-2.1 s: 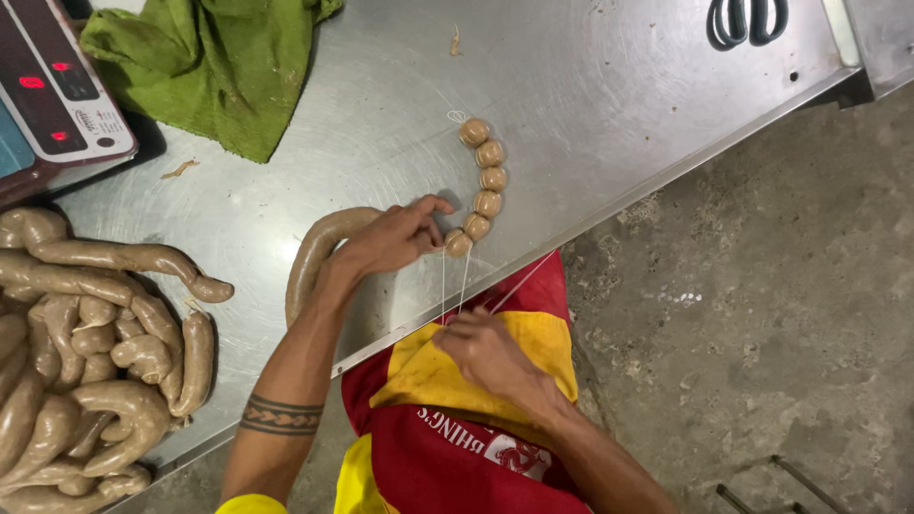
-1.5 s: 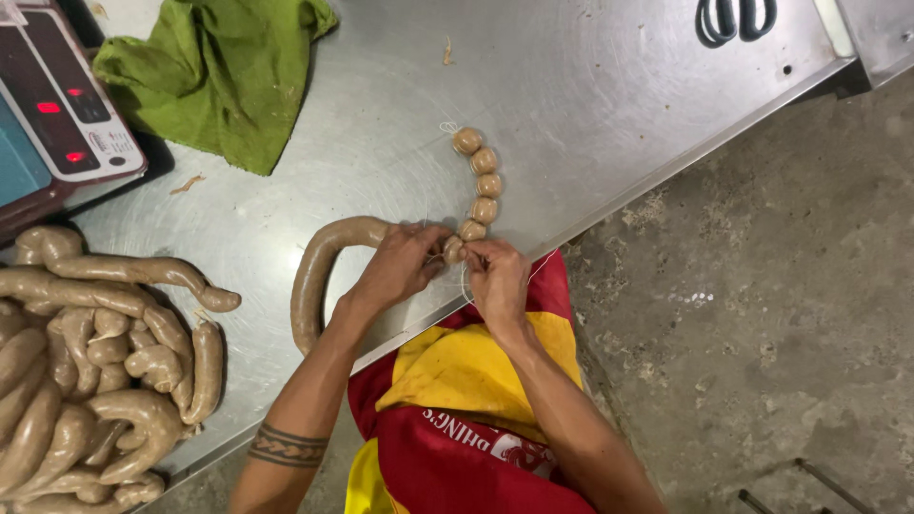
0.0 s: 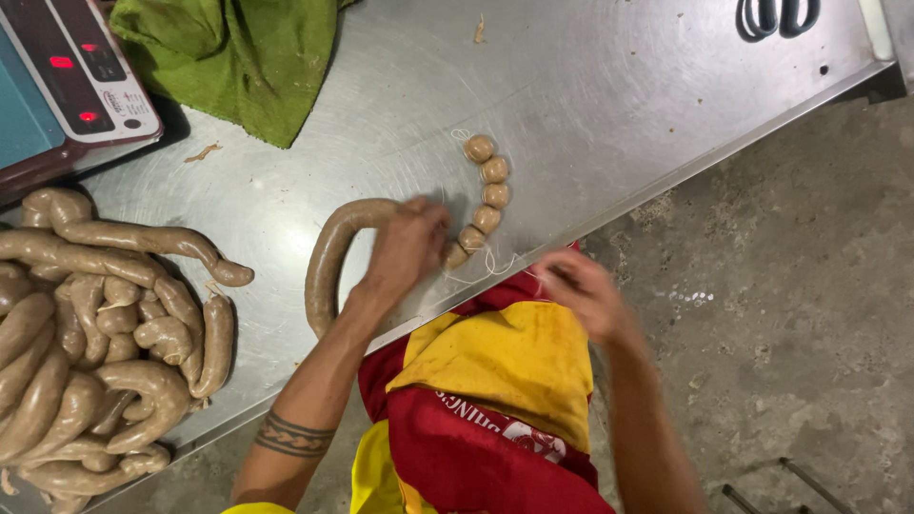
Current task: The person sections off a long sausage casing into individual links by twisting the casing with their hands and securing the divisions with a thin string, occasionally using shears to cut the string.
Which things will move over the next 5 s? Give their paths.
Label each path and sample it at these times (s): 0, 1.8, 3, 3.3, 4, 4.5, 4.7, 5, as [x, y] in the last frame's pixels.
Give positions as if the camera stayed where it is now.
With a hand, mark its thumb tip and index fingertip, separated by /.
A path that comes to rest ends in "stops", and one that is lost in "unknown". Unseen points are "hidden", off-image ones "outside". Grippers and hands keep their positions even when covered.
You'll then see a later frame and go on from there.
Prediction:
long sausage with tied round links: [453, 256] [479, 140] [456, 166] [467, 166] [465, 150] [473, 144] [460, 147] [465, 150]
thin white string: [497, 266] [582, 184] [481, 228] [566, 281] [575, 228] [541, 204] [534, 207] [542, 203]
dark-handled shears: [777, 11] [777, 11] [777, 11] [777, 11] [777, 11] outside [776, 15] [773, 46]
left hand: [446, 243]/[449, 228] [470, 157]/[491, 117] [453, 176]/[447, 139] [452, 197]/[473, 185] [473, 189]/[449, 178] [444, 202]/[448, 177] [438, 182]/[450, 169] [412, 178]/[412, 168]
right hand: [546, 280]/[539, 274] [625, 244]/[660, 207] [535, 290]/[546, 225] [790, 374]/[769, 350] [821, 212]/[820, 211] [735, 15]/[775, 8] [743, 49]/[787, 49] [748, 91]/[779, 82]

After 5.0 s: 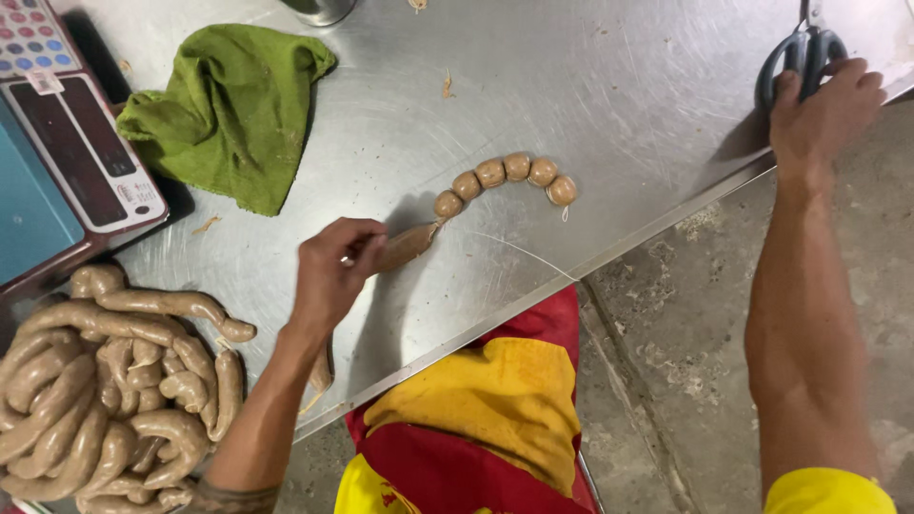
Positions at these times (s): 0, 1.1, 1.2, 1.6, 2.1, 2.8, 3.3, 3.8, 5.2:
long sausage with tied round links: [444, 208] [441, 223] [442, 225] [437, 220] [446, 224] [457, 229] [457, 196] [458, 197] [448, 221]
thin white string: [528, 253] [525, 268] [523, 268] [523, 268] [525, 274] [525, 274] [565, 249] [611, 280] [555, 233]
dark-handled shears: [805, 46] [782, 72] [749, 86] [472, 328] [586, 223] [832, 9] stops
left hand: [393, 242]/[393, 231] [389, 260]/[381, 222] [415, 255]/[410, 225] [397, 254]/[392, 254] [292, 257]/[289, 241] [453, 239]/[442, 199] [445, 220]/[469, 199] [443, 228]/[476, 203] [432, 192]/[433, 186]
right hand: [794, 88]/[835, 74] [754, 110]/[778, 109] [730, 132]/[740, 127] [522, 329]/[470, 353] [600, 222]/[570, 220] [539, 210]/[540, 165] [575, 272]/[595, 265] outside [659, 198]/[686, 158]

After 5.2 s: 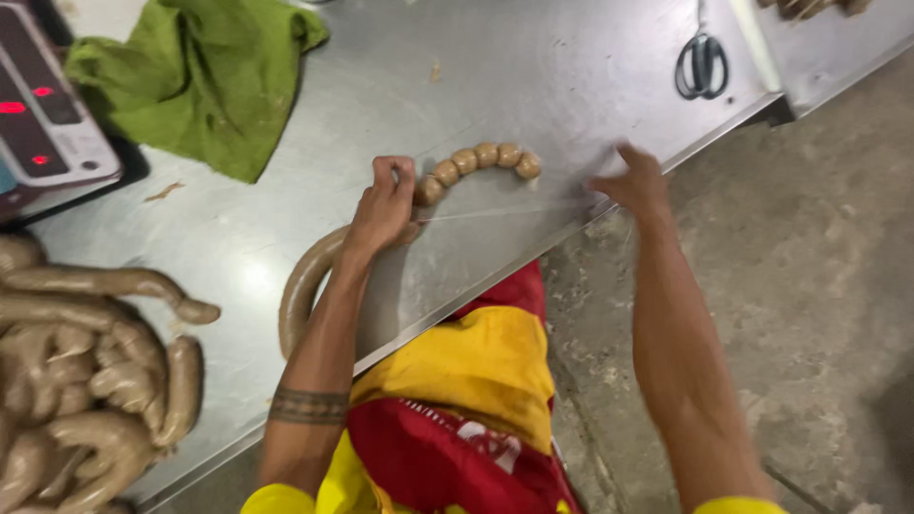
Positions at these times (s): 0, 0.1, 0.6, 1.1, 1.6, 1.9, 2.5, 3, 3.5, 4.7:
long sausage with tied round links: [427, 193] [435, 205] [405, 183] [391, 195] [391, 195] [391, 195] [391, 195] [403, 200] [430, 200] [471, 120]
thin white string: [514, 211] [494, 210] [517, 310] [476, 269] stops
left hand: [412, 163]/[403, 163] [398, 152]/[404, 167] [426, 196]/[402, 164] [348, 44]/[338, 16] outside [239, 101]/[198, 67] [245, 112]/[207, 77] [172, 322]/[175, 306] [280, 302]/[257, 296] [390, 171]/[356, 156]
right hand: [595, 183]/[611, 152] [513, 172]/[516, 154] [647, 442]/[639, 432] [669, 340]/[676, 312] [571, 124]/[571, 108] outside outside [296, 416]/[285, 398] [490, 147]/[495, 127] [567, 97]/[565, 80]

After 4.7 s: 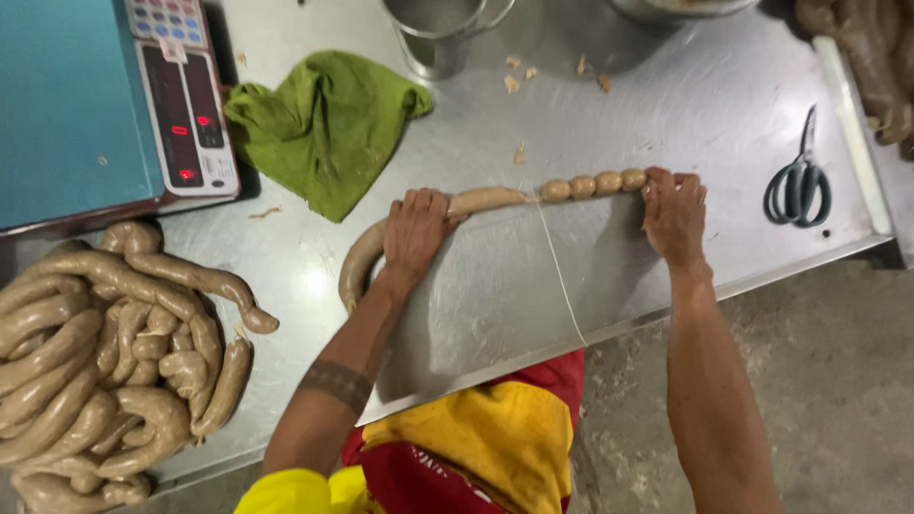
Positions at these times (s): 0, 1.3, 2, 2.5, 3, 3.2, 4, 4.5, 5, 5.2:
long sausage with tied round links: [550, 191] [548, 203] [560, 195] [539, 190] [546, 199] [543, 205] [534, 179] [544, 197] [529, 180] [532, 190]
thin white string: [563, 286] [617, 283] [649, 254] [608, 347] [642, 280] [589, 253] [575, 402] [638, 277] [520, 312] [561, 373]
left hand: [465, 222]/[439, 203] [524, 239]/[555, 228] [511, 230]/[548, 209] [518, 216]/[538, 214] [500, 231]/[534, 187] [502, 231]/[514, 176] [496, 219]/[516, 217] [479, 222]/[501, 178] [469, 204]/[464, 185] [471, 220]/[493, 202]
right hand: [647, 188]/[649, 172] [674, 334]/[712, 340] [806, 310]/[819, 278] outside [833, 354]/[837, 335] [627, 225]/[638, 210] outside [779, 318]/[793, 307] [597, 462]/[597, 420] outside

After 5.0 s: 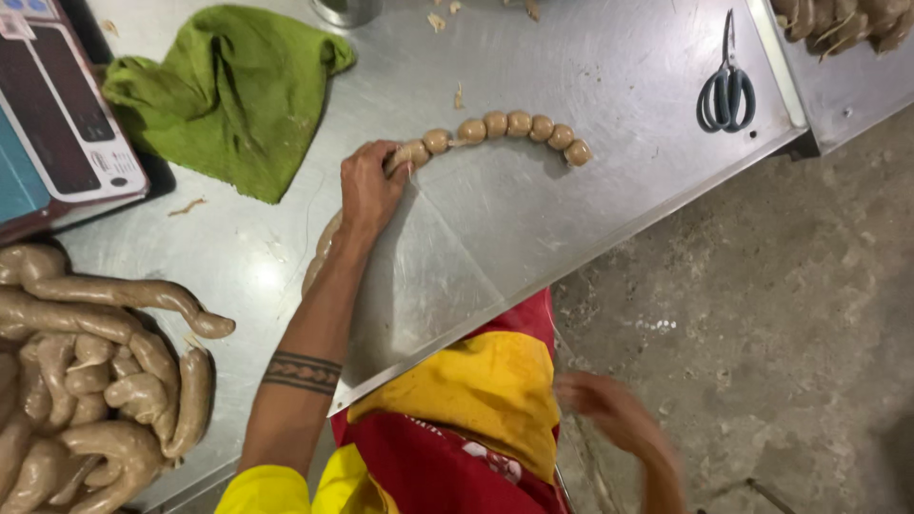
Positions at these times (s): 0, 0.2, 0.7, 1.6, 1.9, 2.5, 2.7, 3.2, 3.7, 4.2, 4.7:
long sausage with tied round links: [468, 133] [473, 142] [477, 172] [403, 204] [405, 198] [480, 152] [497, 123] [500, 152] [504, 164] [495, 153] [510, 148]
thin white string: [483, 271] [531, 322] [551, 227] [489, 310] [473, 288] [473, 288] [473, 288] [473, 288] [503, 262] [526, 243] [597, 213]
left hand: [410, 169]/[401, 149] [416, 186]/[435, 162] [403, 217]/[410, 163] [376, 262]/[407, 212] [367, 255]/[356, 221] [344, 224]/[315, 191] [440, 197]/[402, 139] [370, 238]/[318, 203] [357, 260]/[328, 242] [431, 188]/[446, 176] [419, 195]/[454, 157]
right hand: [579, 397]/[573, 358] [664, 467]/[653, 457] [680, 225]/[683, 218] [676, 379]/[676, 359] [536, 231]/[533, 206] [552, 131]/[552, 114] [577, 133]/[584, 110] [549, 141]/[555, 122] [416, 185]/[427, 150] [607, 335]/[616, 321] [754, 261]/[758, 235]

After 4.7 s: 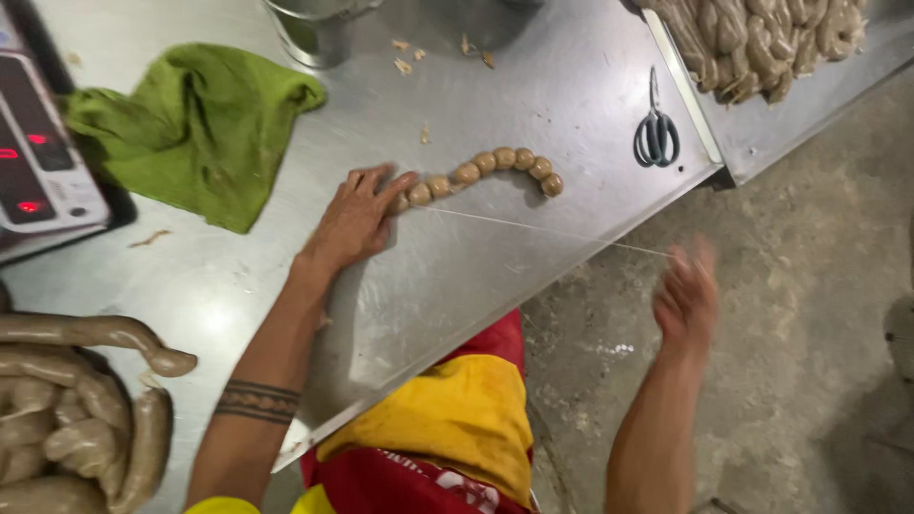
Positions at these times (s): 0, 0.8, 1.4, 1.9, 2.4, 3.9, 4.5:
long sausage with tied round links: [466, 174] [465, 167] [465, 191] [441, 188] [444, 197] [459, 211] [471, 170]
thin white string: [550, 230] [463, 316] [495, 241] [490, 329] [452, 306] [472, 314] [484, 283]
left hand: [383, 222]/[415, 185] [379, 214]/[404, 189] [370, 236]/[366, 181] [352, 220]/[342, 201] [347, 247]/[371, 240] [377, 265]/[359, 224] [374, 251]/[357, 213]
right hand: [689, 265]/[691, 243] [635, 483]/[629, 482] [549, 210]/[567, 196] [619, 451]/[605, 430] [663, 434]/[665, 444] [546, 216]/[580, 178] [568, 220]/[603, 184]

